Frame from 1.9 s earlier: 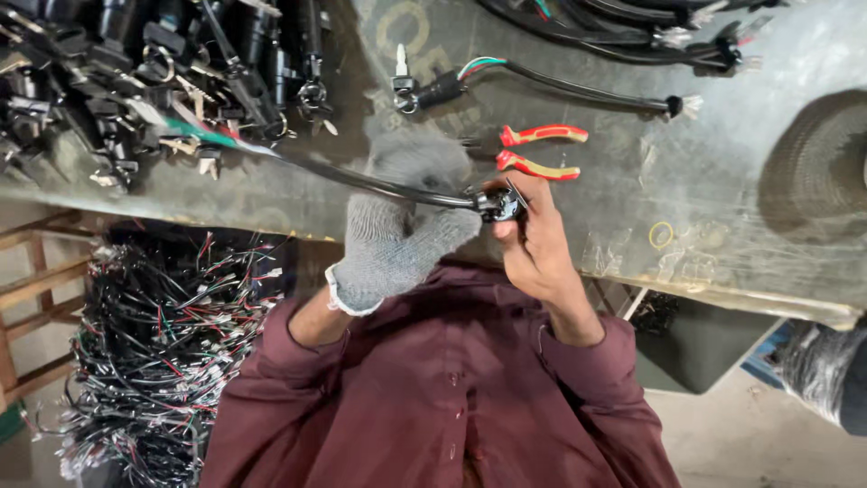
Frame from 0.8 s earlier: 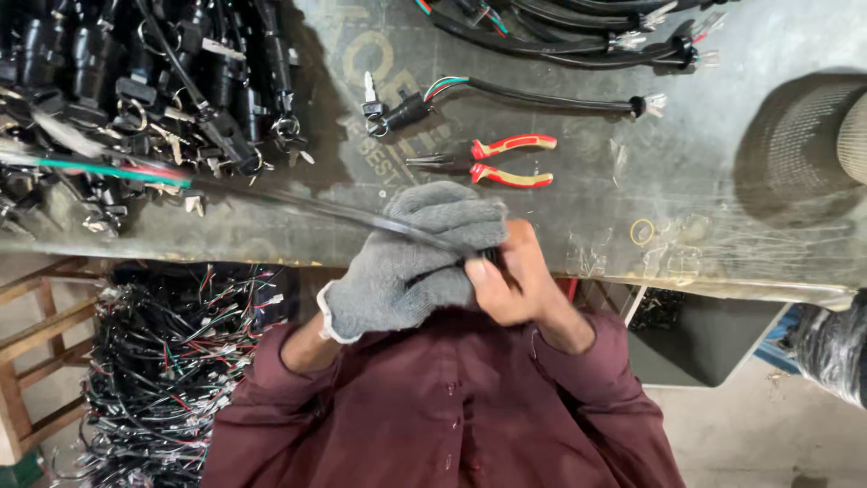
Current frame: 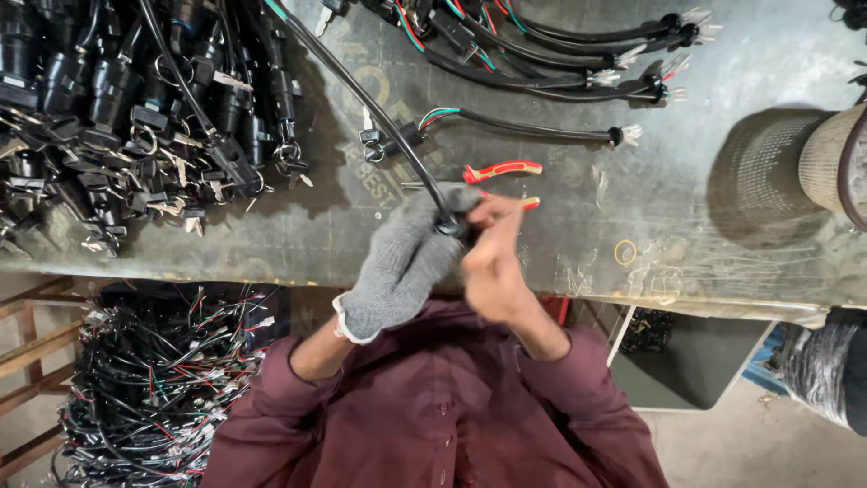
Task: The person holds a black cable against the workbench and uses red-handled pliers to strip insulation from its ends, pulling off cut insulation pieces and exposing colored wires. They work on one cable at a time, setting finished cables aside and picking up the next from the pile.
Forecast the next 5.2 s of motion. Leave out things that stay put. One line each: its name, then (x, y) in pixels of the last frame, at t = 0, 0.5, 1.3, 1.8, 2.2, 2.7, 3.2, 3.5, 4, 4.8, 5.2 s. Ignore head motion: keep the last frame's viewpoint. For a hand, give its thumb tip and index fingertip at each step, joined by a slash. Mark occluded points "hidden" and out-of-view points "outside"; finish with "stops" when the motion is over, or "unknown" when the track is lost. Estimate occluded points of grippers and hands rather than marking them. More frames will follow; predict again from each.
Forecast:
red and yellow pliers: (482, 180) (493, 175) (488, 234) (484, 240) (496, 254) (483, 253) (476, 239) (481, 191) (492, 183) stops
black cable with key switch: (404, 146) (481, 150) (498, 197) (484, 179) (503, 184) (501, 177) (489, 175) hidden hidden hidden hidden
black cable with key switch: (499, 125) (499, 125) (499, 125) (499, 125) (499, 125) (499, 125) (499, 125) (499, 125) (485, 173) (428, 237) (358, 223)
left hand: (445, 244)/(453, 205) (439, 241)/(449, 209) (455, 284)/(449, 195) (467, 283)/(442, 208) (437, 274)/(443, 219) (450, 284)/(446, 208) (441, 266)/(437, 209) (298, 191)/(204, 122) (442, 218)/(424, 143) (445, 291)/(449, 247) (367, 246)/(376, 224)
right hand: (460, 248)/(468, 206) (498, 200)/(516, 173) (465, 232)/(482, 216) (471, 239)/(471, 215) (476, 252)/(505, 238) (455, 247)/(479, 234) (459, 238)/(475, 217) (456, 201)/(487, 140) (494, 187)/(465, 169) (471, 271)/(456, 268) (438, 261)/(448, 236)

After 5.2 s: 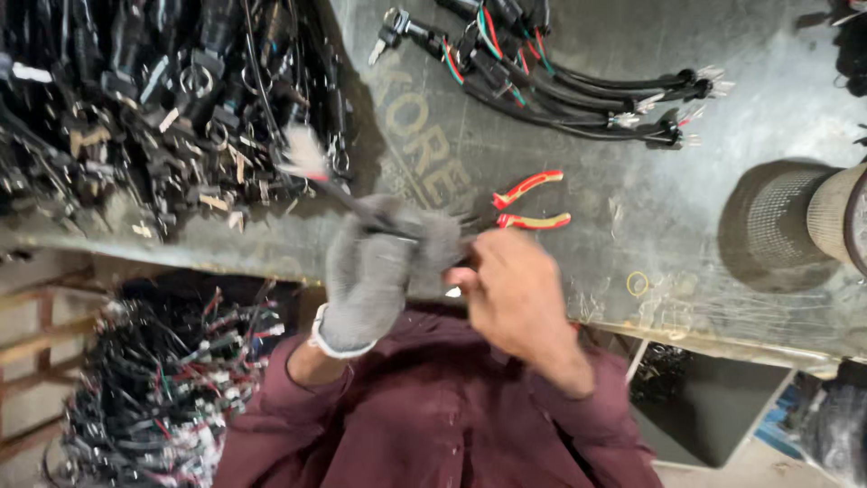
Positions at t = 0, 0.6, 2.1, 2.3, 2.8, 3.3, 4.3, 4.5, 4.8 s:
red and yellow pliers: (512, 210) (512, 210) (512, 210) (512, 210) (512, 210) (512, 210) (507, 253) (508, 251) (506, 264)
black cable with key switch: (390, 226) (551, 321) (491, 192) (489, 182) (436, 258) (458, 170) (522, 219) (512, 205) (513, 201)
left hand: (395, 249)/(405, 230) (524, 342)/(535, 320) (468, 263)/(449, 200) (483, 269)/(461, 203) (476, 314)/(489, 280) (461, 238)/(471, 205) (465, 285)/(461, 235) (476, 300)/(464, 219) (462, 291)/(459, 222)
right hand: (456, 274)/(468, 251) (774, 310)/(672, 333) (506, 250)/(499, 221) (510, 253)/(494, 238) (487, 299)/(459, 259) (478, 255)/(494, 214) (463, 243)/(505, 241) (479, 258)/(501, 234) (490, 271)/(511, 253)

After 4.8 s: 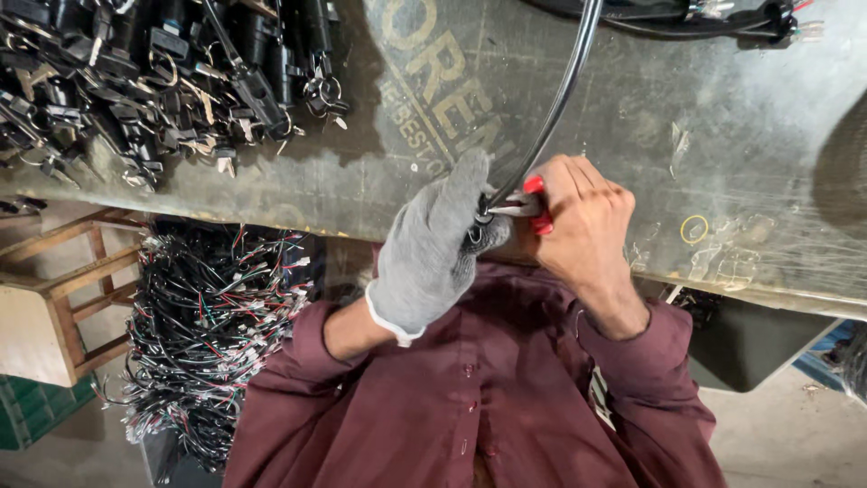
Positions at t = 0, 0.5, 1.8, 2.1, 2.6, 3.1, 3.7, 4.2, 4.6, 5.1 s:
red and yellow pliers: (534, 206) (516, 224) (544, 131) stops
black cable with key switch: hidden hidden hidden (534, 22) (519, 155) (481, 260) (574, 294) (570, 200) (386, 189) (400, 169)
left hand: (482, 238)/(477, 162) (481, 234)/(480, 167) (232, 29)/outside (435, 128)/(411, 34) (498, 259)/(521, 264) (461, 215)/(471, 200) (529, 309)/(532, 298) (484, 225)/(504, 222) (480, 201)/(476, 167) (486, 220)/(478, 183)
right hand: (516, 211)/(542, 191) (495, 237)/(524, 204) (526, 34)/outside (561, 56)/(559, 37) (571, 175)/(547, 158) (487, 287)/(477, 277) (580, 312)/(556, 279) outside/(803, 138) (511, 210)/(511, 172) (501, 212)/(500, 169)

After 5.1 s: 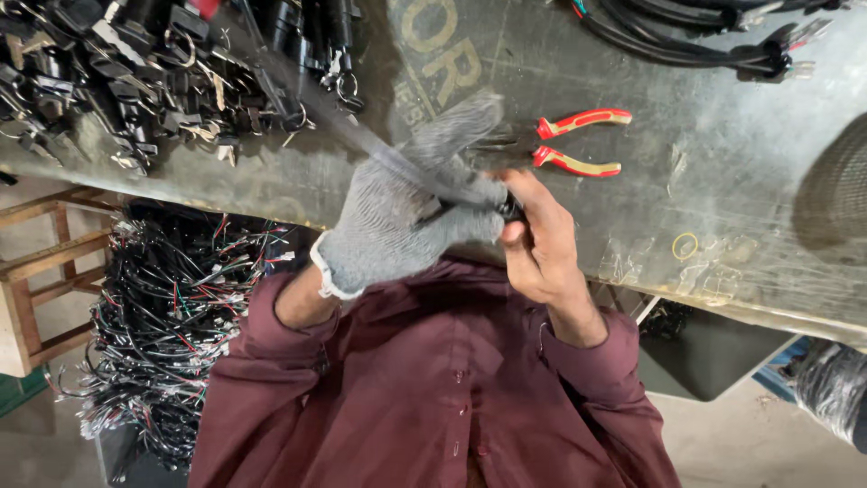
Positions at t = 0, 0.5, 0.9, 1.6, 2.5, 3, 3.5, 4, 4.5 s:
red and yellow pliers: (553, 142) (553, 142) (553, 142) (553, 142) (542, 210) (542, 203) (539, 228) (524, 231) (536, 205)
black cable with key switch: (406, 169) (512, 123) (419, 145) (496, 102) (586, 179) (580, 159) (589, 167) (574, 165) (555, 232)
left hand: (489, 226)/(483, 189) (493, 235)/(479, 149) (483, 252)/(488, 238) (486, 188)/(495, 144) (515, 263)/(506, 173) (503, 250)/(503, 155) (462, 248)/(494, 185) (475, 242)/(492, 179) (495, 284)/(517, 208)
right hand: (504, 219)/(504, 176) (515, 215)/(496, 208) (479, 234)/(464, 207) (506, 203)/(519, 156) (505, 204)/(532, 188) (513, 206)/(538, 190) (520, 226)/(545, 206) (499, 226)/(524, 213) (469, 208)/(509, 201)

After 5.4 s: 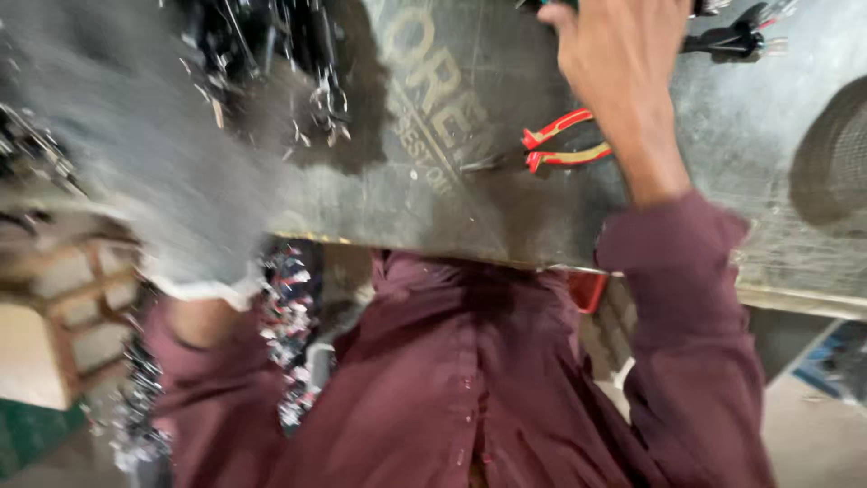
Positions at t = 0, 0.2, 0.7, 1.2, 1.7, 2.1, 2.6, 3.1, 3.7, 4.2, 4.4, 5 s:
black cable with key switch: hidden hidden (546, 180) (485, 294) (572, 272) (628, 264) (410, 185) (397, 169) (436, 148) (462, 229) (456, 120) (515, 117)
left hand: (328, 92)/outside (413, 141)/(378, 57) (529, 298)/(536, 289) (456, 250)/(462, 201) (548, 310)/(558, 302) (542, 294)/(544, 262) (483, 196)/(476, 162) (503, 227)/(493, 185) (507, 245)/(524, 197) (484, 251)/(490, 234) (485, 208)/(494, 182) (473, 195)/(482, 165)
right hand: (558, 24)/(580, 11) (599, 31)/(606, 24) (572, 193)/(550, 163) (484, 292)/(482, 278) (597, 303)/(579, 287) (830, 270)/(802, 241) (526, 204)/(528, 163) (527, 219)/(510, 176) (514, 221)/(499, 199) (492, 255)/(448, 233) (508, 200)/(500, 180) (536, 177)/(572, 147)

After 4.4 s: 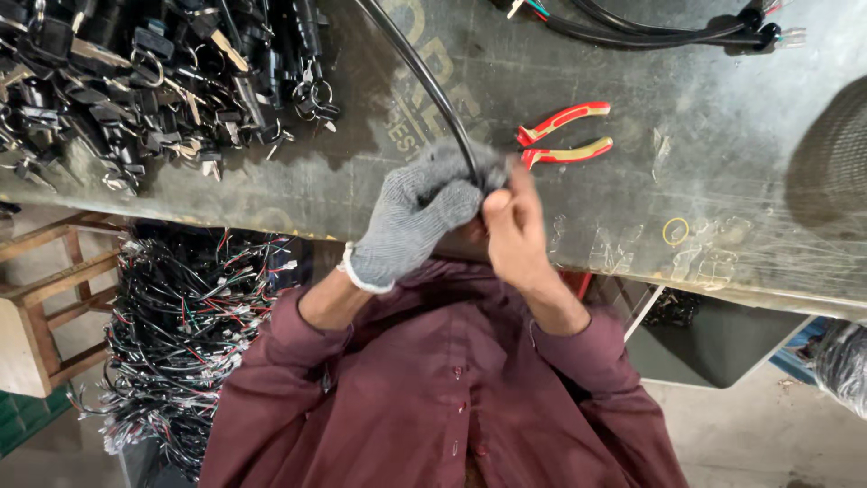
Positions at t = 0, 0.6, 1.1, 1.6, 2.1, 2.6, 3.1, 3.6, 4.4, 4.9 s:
red and yellow pliers: (538, 144) (543, 153) (519, 207) (516, 211) (521, 220) (512, 235) (500, 167) (531, 139) stops
black cable with key switch: (447, 111) (508, 113) (561, 164) (536, 141) (544, 148) (544, 194) (440, 144) hidden hidden hidden
black cable with key switch: (610, 39) (610, 39) (610, 39) (610, 39) (610, 39) (610, 39) (610, 39) (528, 82) (403, 149) (370, 194)
left hand: (477, 205)/(486, 178) (464, 193)/(474, 162) (501, 266)/(480, 178) (490, 244)/(472, 158) (445, 245)/(457, 182) (480, 277)/(489, 188) (449, 192)/(418, 129) (374, 119)/(332, 38) (461, 198)/(484, 186) (364, 208)/(363, 181)
right hand: (500, 194)/(492, 172) (529, 171)/(566, 140) (488, 197)/(512, 186) (495, 212)/(507, 186) (507, 225)/(524, 206) (463, 210)/(501, 197) (469, 185)/(513, 151) outside (470, 260)/(441, 235) (428, 238)/(452, 226)

